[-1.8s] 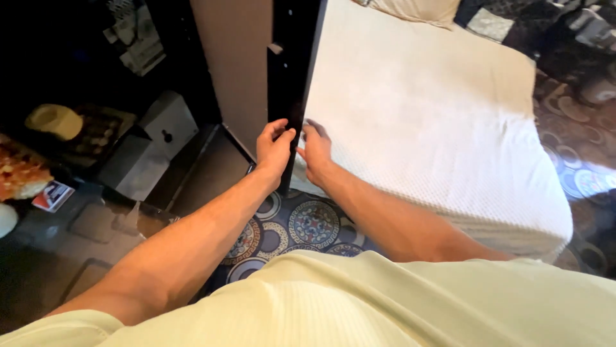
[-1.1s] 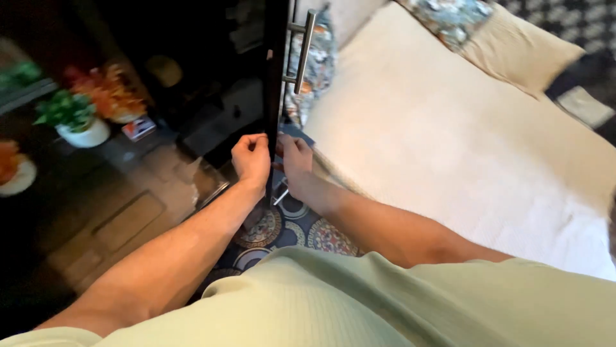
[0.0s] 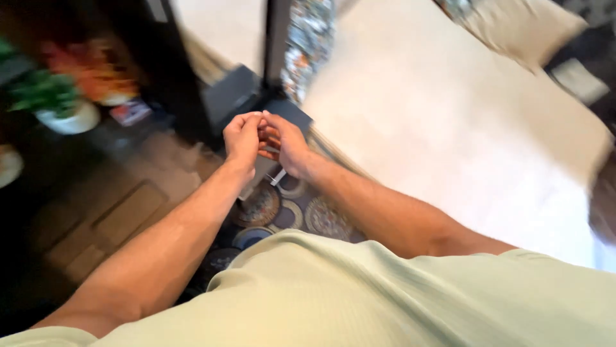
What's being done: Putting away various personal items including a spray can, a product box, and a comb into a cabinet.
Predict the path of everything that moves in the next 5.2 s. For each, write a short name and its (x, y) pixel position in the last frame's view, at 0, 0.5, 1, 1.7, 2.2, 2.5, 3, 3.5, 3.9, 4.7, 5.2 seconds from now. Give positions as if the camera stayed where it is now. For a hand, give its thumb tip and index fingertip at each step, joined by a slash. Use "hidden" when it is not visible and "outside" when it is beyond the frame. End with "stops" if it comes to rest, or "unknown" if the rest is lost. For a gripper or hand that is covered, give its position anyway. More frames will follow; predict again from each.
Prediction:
left hand: (257, 115)/(261, 117) (430, 175)/(431, 180) (565, 246)/(564, 228) outside outside outside outside outside outside outside outside
right hand: (267, 113)/(262, 126) (441, 178)/(429, 177) (562, 240)/(566, 237) outside outside outside outside outside outside outside outside

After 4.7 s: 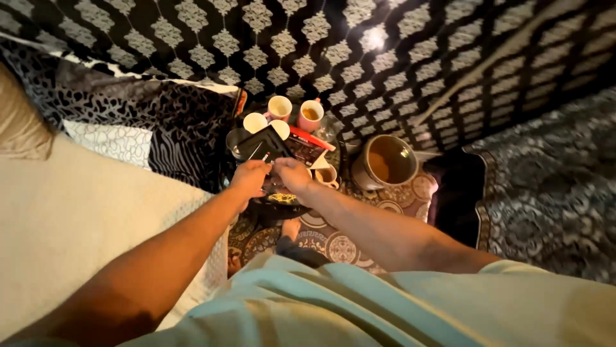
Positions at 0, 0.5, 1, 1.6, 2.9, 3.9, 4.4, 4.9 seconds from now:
black plastic packaging tray with small booklet: (263, 149) (267, 151) (268, 161) (269, 167) (261, 164) (269, 148) (275, 153) (281, 157)
left hand: (268, 165)/(269, 165) (274, 141)/(272, 146) (267, 141)/(265, 141) (248, 157)/(235, 153) (239, 149)/(239, 151) (260, 136)/(256, 139) (269, 140)/(266, 138) (280, 140)/(278, 138)
right hand: (273, 165)/(268, 167) (272, 150)/(269, 154) (275, 150)/(276, 155) (288, 160)/(288, 162) (270, 151)/(274, 149) (280, 143)/(288, 135) (321, 151)/(320, 151) (318, 160)/(320, 163)

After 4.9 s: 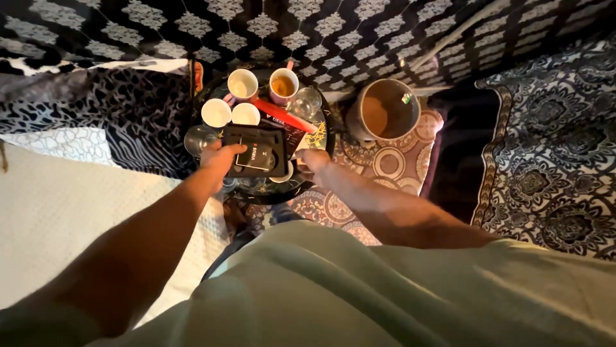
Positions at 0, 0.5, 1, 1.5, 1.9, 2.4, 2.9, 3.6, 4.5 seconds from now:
black plastic packaging tray with small booklet: (254, 151) (232, 152) (238, 167) (221, 175) (205, 185) (228, 186) hidden hidden (205, 169)
black VIRUS X card: hidden (295, 149) (297, 167) (270, 154) (236, 165) (236, 162) (231, 143) (235, 158) (273, 136)
left hand: (244, 148)/(242, 143) (222, 148)/(220, 143) (226, 163)/(222, 157) (208, 168)/(207, 164) (182, 150)/(198, 152) (195, 139)/(223, 145) (191, 123)/(216, 124) (201, 138)/(223, 142) (161, 155)/(187, 159)
right hand: (296, 154)/(299, 155) (297, 150)/(296, 154) (317, 165)/(319, 169) (295, 176)/(296, 170) (272, 170)/(270, 166) (269, 164)/(277, 147) (269, 132)/(272, 114) (271, 153)/(273, 141) (303, 137)/(296, 129)

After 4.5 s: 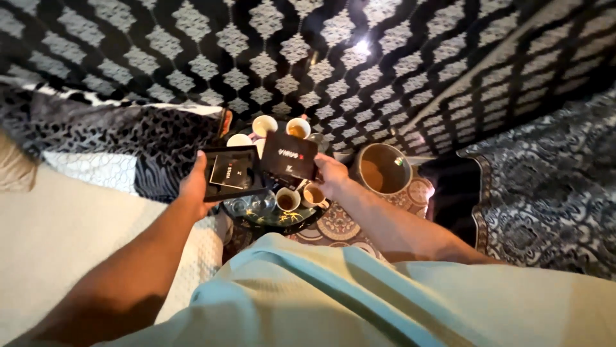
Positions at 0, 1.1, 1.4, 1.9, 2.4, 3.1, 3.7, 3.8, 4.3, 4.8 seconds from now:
black plastic packaging tray with small booklet: (231, 173) (246, 186) (260, 189) (262, 189) (261, 196) (268, 187) (268, 184) (269, 183) (264, 184) (264, 191)
left hand: (200, 152)/(217, 164) (221, 165)/(235, 177) (238, 166)/(248, 178) (239, 167)/(251, 179) (238, 175)/(250, 186) (247, 167)/(258, 178) (249, 163)/(263, 176) (248, 163)/(264, 175) (246, 163)/(259, 176) (247, 167)/(257, 179)
right hand: (314, 159)/(310, 153) (286, 181)/(283, 177) (301, 189)/(301, 191) (295, 182)/(290, 179) (293, 176)/(289, 169) (289, 173)/(285, 171) (290, 168)/(286, 172) (290, 166)/(285, 169) (290, 159)/(284, 166) (303, 169)/(307, 173)

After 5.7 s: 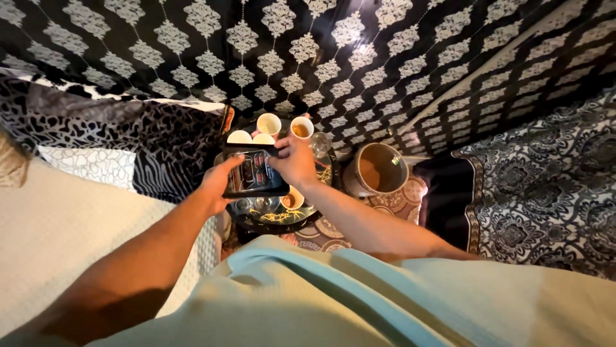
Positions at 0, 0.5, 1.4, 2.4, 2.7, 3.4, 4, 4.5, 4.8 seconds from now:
black plastic packaging tray with small booklet: (254, 171) (260, 202) (264, 291) (250, 258) (250, 258) (219, 320) outside (295, 323) (339, 290)
black VIRUS X card: hidden (246, 252) hidden (261, 226) (265, 224) (241, 294) outside (296, 303) (345, 275)
clear plastic tray cover: (256, 172) (259, 202) (262, 291) (250, 257) (250, 258) hidden hidden hidden hidden
left hand: (240, 154)/(246, 160) (248, 192)/(254, 196) (255, 302)/(249, 297) (245, 261)/(243, 258) (245, 261)/(243, 259) (213, 318)/(211, 315) outside/(204, 346) (269, 305)/(278, 296) (342, 288)/(324, 273)
right hand: (269, 162)/(278, 148) (278, 203)/(293, 185) (281, 278)/(282, 274) (266, 233)/(277, 230) (269, 233)/(276, 231) (261, 290)/(259, 286) outside/(266, 330) (343, 300)/(328, 289) (373, 267)/(359, 250)

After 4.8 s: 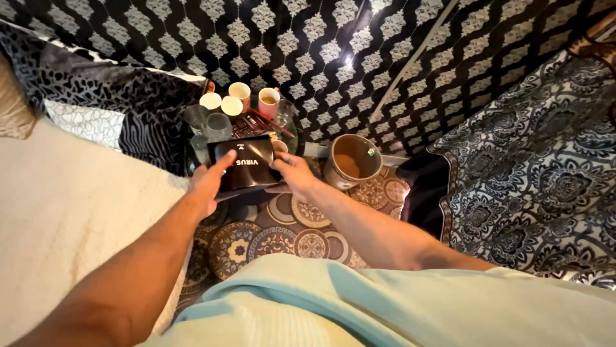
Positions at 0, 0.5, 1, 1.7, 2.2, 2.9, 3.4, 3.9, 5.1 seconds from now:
black plastic packaging tray with small booklet: (241, 173) (245, 159) (218, 136) (231, 130) (234, 129) (220, 130) (216, 127) (215, 132) (189, 131)
black VIRUS X card: (246, 163) (246, 148) (219, 129) (231, 121) (232, 124) (219, 125) (216, 121) (215, 127) (191, 123)
red and black product box: (258, 124) (258, 124) (258, 124) (258, 124) (258, 124) (251, 123) (252, 126) (253, 124) (270, 119)
left hand: (232, 154)/(230, 158) (240, 143)/(230, 149) (214, 125)/(209, 123) (225, 116)/(223, 122) (227, 121)/(227, 124) (212, 120)/(214, 124) (209, 116)/(210, 120) (207, 122)/(208, 128) (179, 116)/(183, 120)
right hand: (272, 162)/(266, 154) (269, 150)/(269, 136) (239, 131)/(244, 123) (264, 124)/(262, 132) (260, 108)/(257, 123) (263, 115)/(257, 132) (263, 120)/(266, 126) (259, 116)/(258, 126) (286, 104)/(295, 110)

